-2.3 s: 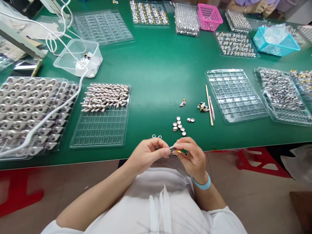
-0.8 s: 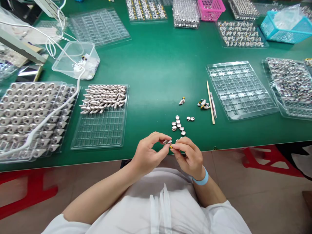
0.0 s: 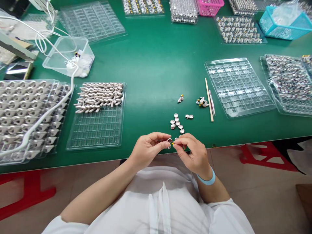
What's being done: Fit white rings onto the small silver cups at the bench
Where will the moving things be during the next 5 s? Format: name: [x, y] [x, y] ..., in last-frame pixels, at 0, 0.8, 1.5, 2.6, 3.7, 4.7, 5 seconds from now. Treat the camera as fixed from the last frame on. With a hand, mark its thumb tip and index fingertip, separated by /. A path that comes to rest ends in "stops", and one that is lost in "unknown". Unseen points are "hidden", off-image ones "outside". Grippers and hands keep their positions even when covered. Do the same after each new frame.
silver stem part with yellow tab: [174, 142] [171, 144] [169, 145] [166, 144] stops
left hand: [171, 144]/[171, 139] [170, 147]/[173, 143] [169, 150]/[173, 149] [165, 145]/[170, 141] [166, 141]/[169, 140] [168, 139]/[169, 137] [169, 141]/[170, 141]
right hand: [177, 146]/[175, 145] [174, 145]/[174, 148] [171, 145]/[172, 148] [170, 143]/[170, 148] [169, 142]/[170, 145] [174, 146]/[169, 144] [172, 144]/[168, 142]

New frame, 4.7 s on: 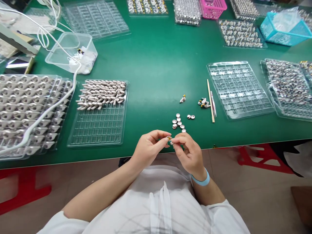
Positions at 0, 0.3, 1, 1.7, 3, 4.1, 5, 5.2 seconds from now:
left hand: [171, 138]/[171, 137] [171, 140]/[172, 140] [169, 143]/[171, 140] [171, 144]/[168, 147] [167, 146]/[175, 145] [163, 146]/[171, 145] stops

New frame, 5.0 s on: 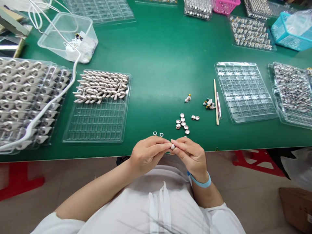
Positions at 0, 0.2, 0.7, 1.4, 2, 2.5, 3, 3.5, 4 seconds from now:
silver stem part with yellow tab: [173, 147] [173, 146] [171, 144] [171, 145] [170, 143] [168, 141] [168, 139] [96, 99] hidden
small silver cup: [173, 147] [173, 146] [172, 144] [171, 145] [170, 143] [169, 141] [168, 139] [97, 99] hidden
left hand: [167, 148]/[173, 147] [166, 147]/[174, 146] [166, 146]/[170, 146] [166, 148]/[171, 148] [164, 147]/[172, 148] [164, 146]/[172, 145] [165, 142]/[170, 142] [95, 103]/[93, 102] [103, 101]/[103, 106]
right hand: [175, 150]/[172, 141] [175, 149]/[171, 141] [174, 150]/[172, 139] [174, 149]/[170, 141] [172, 148]/[169, 142] [171, 146]/[166, 141] [171, 146]/[165, 136] [184, 143]/[181, 135] [188, 144]/[184, 137]

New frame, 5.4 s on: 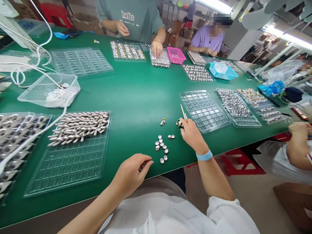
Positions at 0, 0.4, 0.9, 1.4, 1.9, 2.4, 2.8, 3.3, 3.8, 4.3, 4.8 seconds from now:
bunch of silver stem parts: [179, 124] [165, 122] [139, 152] [143, 150] stops
silver stem part with yellow tab: hidden hidden hidden [150, 150] [151, 167] [150, 167] [152, 164] [151, 163] [151, 167] [150, 172] [154, 173]
left hand: [151, 161]/[151, 161] [147, 160]/[149, 159] [141, 157]/[139, 146] [144, 157]/[143, 148] [147, 173]/[150, 162] [149, 165]/[149, 165] [149, 166]/[150, 165] [149, 167]/[150, 166] [147, 168]/[150, 171] [145, 171]/[146, 177] [136, 163]/[138, 167]
right hand: [184, 129]/[181, 120] [170, 121]/[166, 120] [147, 149]/[137, 149] [154, 151]/[146, 148] [156, 165]/[155, 162] [154, 170]/[152, 162] [154, 166]/[151, 165] [154, 166]/[153, 165] [155, 169]/[155, 172] [155, 172]/[155, 176] [157, 173]/[158, 177]

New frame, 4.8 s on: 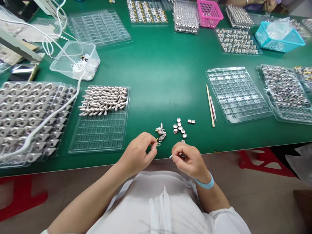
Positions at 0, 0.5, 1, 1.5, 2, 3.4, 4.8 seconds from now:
silver stem part with yellow tab: [172, 157] [198, 151] [191, 151] [187, 151] [185, 152] [173, 149] [169, 154]
small silver cup: hidden [181, 144] [180, 147] hidden hidden [165, 150] [166, 151]
left hand: [154, 144]/[155, 148] [173, 144]/[176, 141] [180, 146]/[178, 146] [183, 146]/[182, 145] [179, 149]/[185, 143] [166, 153]/[168, 149] [166, 151]/[171, 150]
right hand: [175, 157]/[176, 161] [200, 149]/[201, 154] [193, 151]/[193, 155] [189, 152]/[189, 155] [188, 154]/[188, 156] [176, 152]/[175, 155] [169, 151]/[173, 155]

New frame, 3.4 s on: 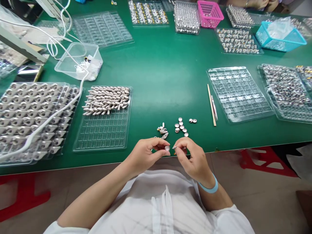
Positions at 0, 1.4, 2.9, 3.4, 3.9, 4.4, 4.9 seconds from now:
left hand: [168, 151]/[170, 147] [168, 150]/[173, 149] [172, 146]/[173, 143] [167, 148]/[171, 146] [168, 147]/[168, 147] [172, 147]/[171, 145] [173, 147]/[170, 148]
right hand: [178, 150]/[177, 153] [171, 149]/[175, 154] [174, 147]/[173, 148] [171, 148]/[173, 151] [178, 152]/[172, 147] [178, 147]/[173, 145] [178, 147]/[174, 147]

